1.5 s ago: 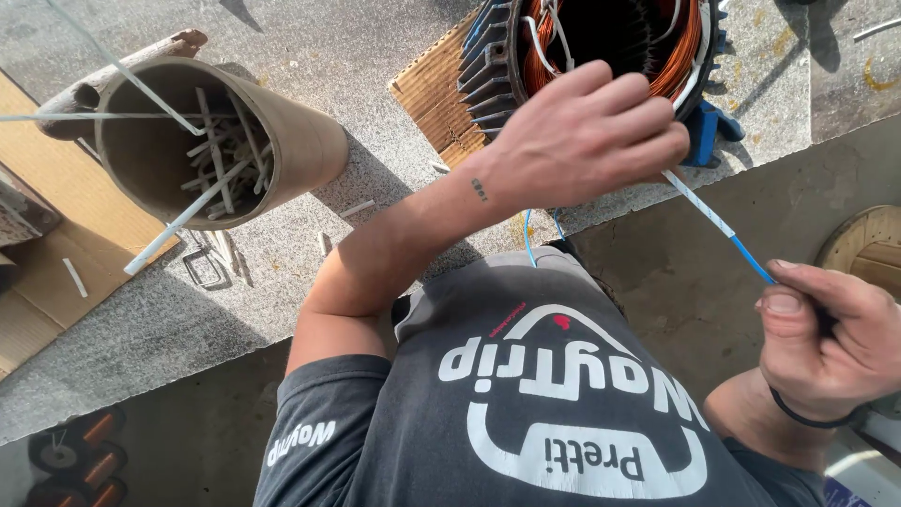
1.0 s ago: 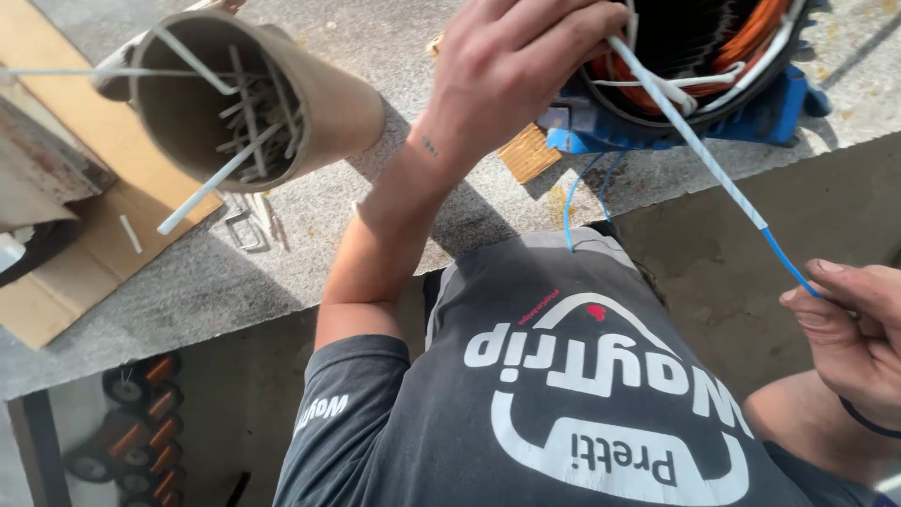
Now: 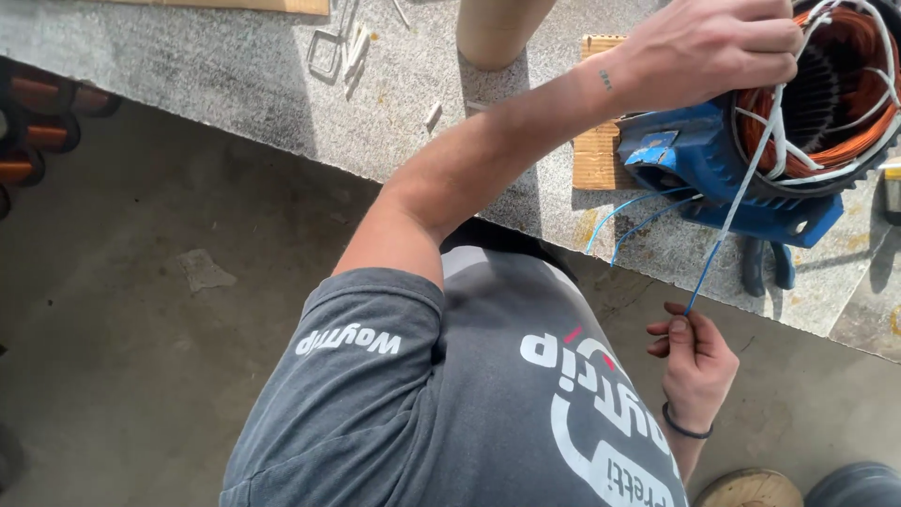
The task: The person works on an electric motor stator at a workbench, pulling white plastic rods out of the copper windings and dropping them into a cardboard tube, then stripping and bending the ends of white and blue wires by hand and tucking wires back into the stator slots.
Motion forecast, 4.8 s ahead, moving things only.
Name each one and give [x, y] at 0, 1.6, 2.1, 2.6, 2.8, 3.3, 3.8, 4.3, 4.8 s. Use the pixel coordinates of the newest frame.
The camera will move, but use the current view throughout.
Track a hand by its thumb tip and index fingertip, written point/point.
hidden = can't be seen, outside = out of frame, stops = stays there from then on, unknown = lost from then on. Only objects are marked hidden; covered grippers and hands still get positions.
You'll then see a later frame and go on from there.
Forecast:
blue lead wire with white sleeving: [738, 200] [736, 221] [728, 241] [715, 243] [691, 216] [667, 219] [712, 221] [729, 224] [734, 222]
right hand: [675, 316]/[669, 303] [714, 257]/[717, 252] [720, 258]/[721, 260] [716, 255]/[716, 263] [654, 259]/[659, 259] [603, 274]/[612, 268] [564, 266]/[576, 258] [573, 262]/[586, 251] [577, 257]/[587, 247]

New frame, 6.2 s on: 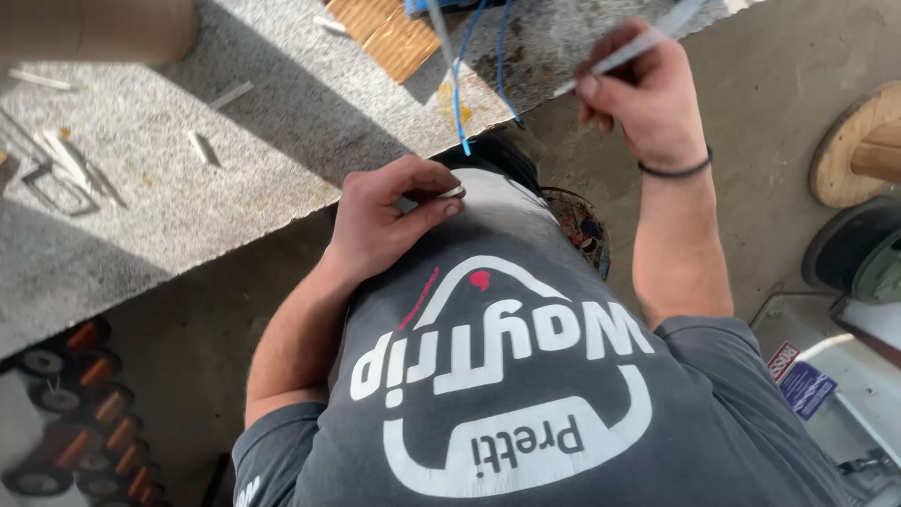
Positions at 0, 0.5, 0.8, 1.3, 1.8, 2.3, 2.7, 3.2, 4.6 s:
long white braided sleeve: [662, 31] [614, 124] [608, 123] [606, 123] [601, 122] [584, 126] [589, 130] [601, 133] [576, 123]
short white sleeve piece: [452, 193] [449, 209] [450, 209] [451, 202] [449, 188] [441, 193] [445, 190] hidden [436, 221]
left hand: [454, 204]/[450, 182] [455, 222]/[448, 199] [452, 221]/[449, 199] [446, 219]/[444, 200] [435, 200]/[434, 188] [445, 204]/[428, 195] [440, 205]/[427, 193] [436, 204]/[435, 189] [438, 232]/[430, 214]
right hand: [583, 83]/[593, 68] [499, 202]/[503, 182] [495, 199]/[500, 181] [485, 202]/[491, 184] [481, 190]/[483, 173] [473, 190]/[478, 169] [469, 192]/[475, 174] [463, 201]/[466, 182] [483, 222]/[477, 205]

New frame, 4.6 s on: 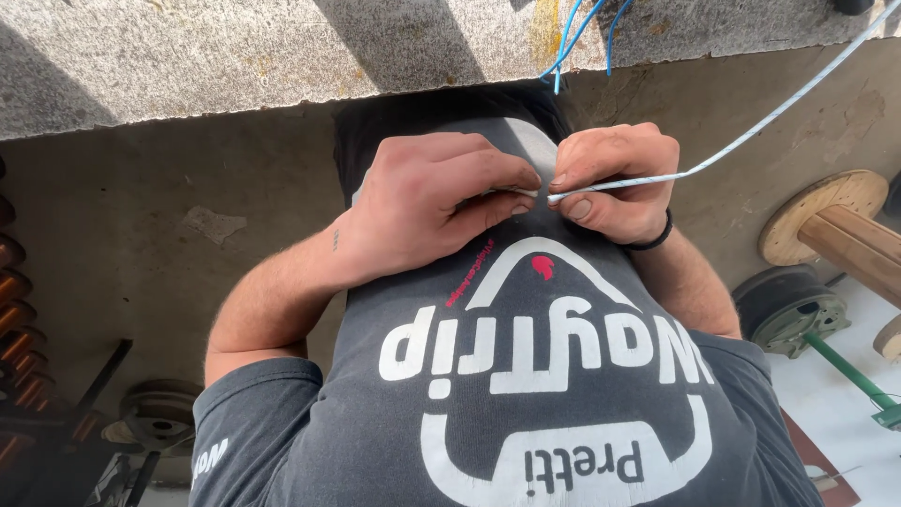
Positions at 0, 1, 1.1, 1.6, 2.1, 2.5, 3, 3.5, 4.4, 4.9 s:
long white braided sleeve: [746, 137] [742, 152] [744, 152] [736, 146] [739, 143] [757, 135] [724, 125] [744, 127] [773, 117] [820, 54]
short white sleeve piece: [527, 192] [521, 186] [522, 184] [528, 175] [534, 165] [533, 178] [547, 177] [525, 179] [482, 161] [460, 152]
left hand: [522, 203]/[526, 181] [518, 203]/[525, 179] [517, 197]/[524, 175] [518, 196]/[538, 171] [533, 177]/[524, 156] [536, 193]/[519, 172] [537, 193]/[531, 166] [527, 198]/[525, 167] [470, 188]/[457, 176] [459, 159]/[464, 143]
right hand: [568, 207]/[565, 183] [540, 192]/[545, 171] [537, 191]/[545, 173] [538, 191]/[546, 170] [631, 297]/[620, 247] [578, 183]/[593, 170] [556, 185]/[573, 172] [557, 191]/[573, 177] [608, 155]/[621, 147] [655, 99]/[662, 89]

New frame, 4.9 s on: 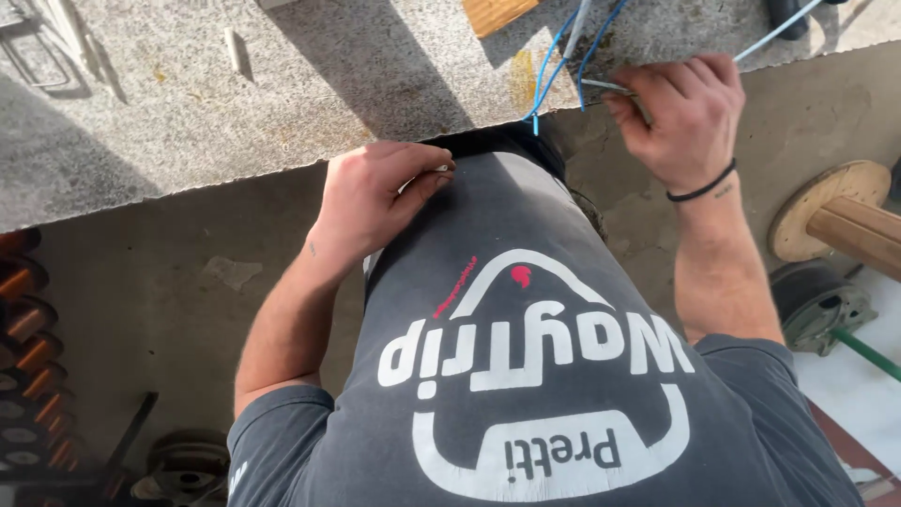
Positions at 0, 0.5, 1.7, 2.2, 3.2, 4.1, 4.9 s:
blue lead wire with white sleeving: [579, 28] [548, 41] [579, 25] [522, 57] [505, 71] [525, 82] [591, 60]
long white braided sleeve: [760, 44] [707, 64] stops
short white sleeve piece: [442, 168] [441, 144] [425, 181] [440, 176] [463, 152] [507, 128] [564, 86]
left hand: [442, 174]/[445, 159] [446, 154]/[457, 130] [435, 196]/[438, 171] [444, 190]/[439, 170] [460, 167]/[460, 156] [461, 190]/[477, 178] [559, 71]/[565, 54]
right hand: [617, 102]/[621, 92] [505, 166]/[499, 137] [467, 158]/[481, 133] [449, 179]/[450, 158] [462, 160]/[454, 144] [514, 138]/[494, 128] [552, 110]/[541, 97]

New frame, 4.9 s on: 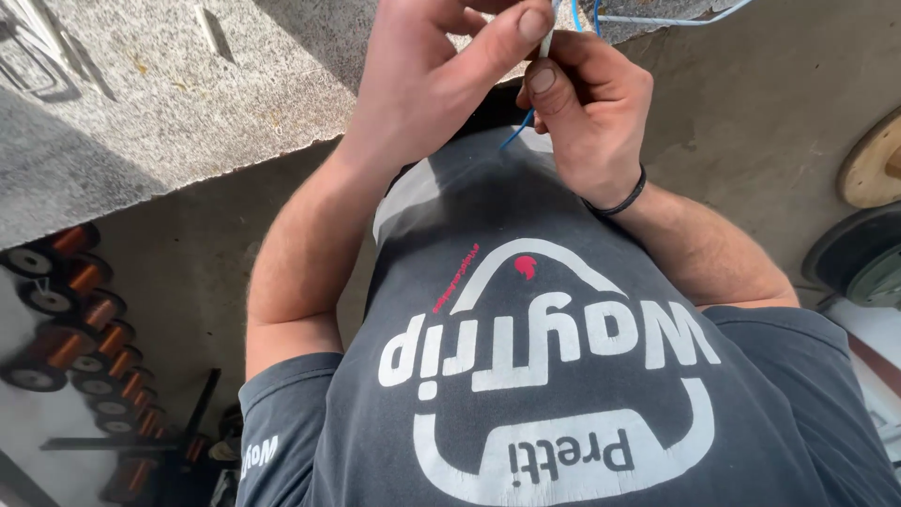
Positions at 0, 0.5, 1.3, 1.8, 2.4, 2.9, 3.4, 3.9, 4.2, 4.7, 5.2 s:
blue lead wire with white sleeving: [550, 17] outside outside outside outside outside outside outside outside outside outside
short white sleeve piece: [545, 44] [575, 49] [562, 73] [557, 107] hidden hidden hidden hidden hidden hidden hidden
left hand: [529, 29]/[538, 6] [559, 26]/[544, 20] [565, 67]/[560, 49] [569, 86]/[582, 52] [557, 64]/[564, 67] [606, 55]/[628, 81] outside outside/[653, 12] outside [641, 57]/[660, 55] outside
right hand: [536, 72]/[526, 57] [564, 62]/[586, 42] [567, 85]/[547, 105] [564, 133]/[562, 119] [556, 140]/[555, 133] [584, 134]/[577, 130] [605, 132]/[579, 132] [600, 131]/[587, 132] [599, 133]/[584, 132] [622, 142]/[602, 112] [588, 140]/[564, 148]

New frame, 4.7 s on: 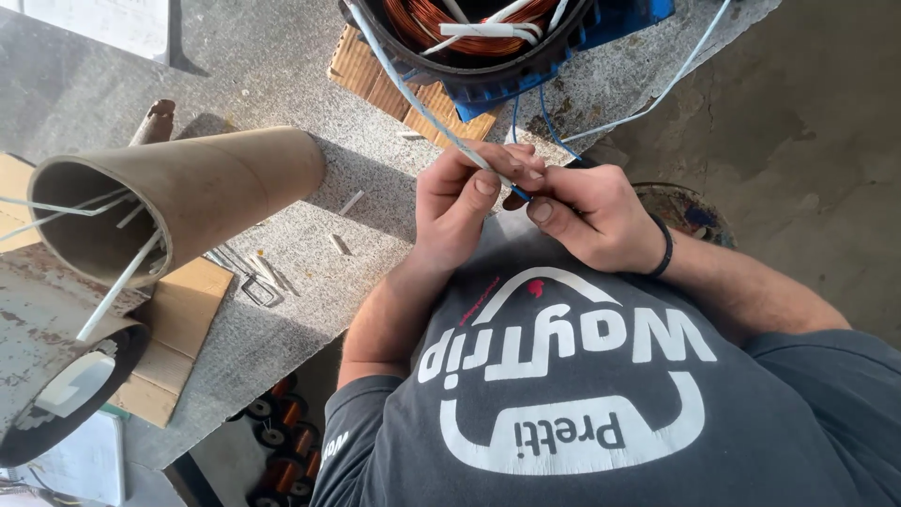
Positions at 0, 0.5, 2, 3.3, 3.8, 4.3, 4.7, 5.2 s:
blue lead wire with white sleeving: [420, 107] [400, 87] [407, 96] [394, 81] [418, 82] [402, 77] [423, 91] [372, 104]
left hand: [483, 175]/[508, 163] [437, 135]/[467, 139] [478, 161]/[506, 161] [406, 109]/[453, 133] [439, 117]/[496, 109] [392, 78]/[442, 118] [380, 57]/[437, 81] [371, 134]/[405, 125]
right hand: [533, 205]/[519, 194] [517, 212]/[513, 222] [510, 186]/[510, 185] [485, 187]/[488, 197] [492, 162]/[489, 182] [480, 164]/[488, 195] [489, 172]/[490, 202] [434, 165]/[414, 154]

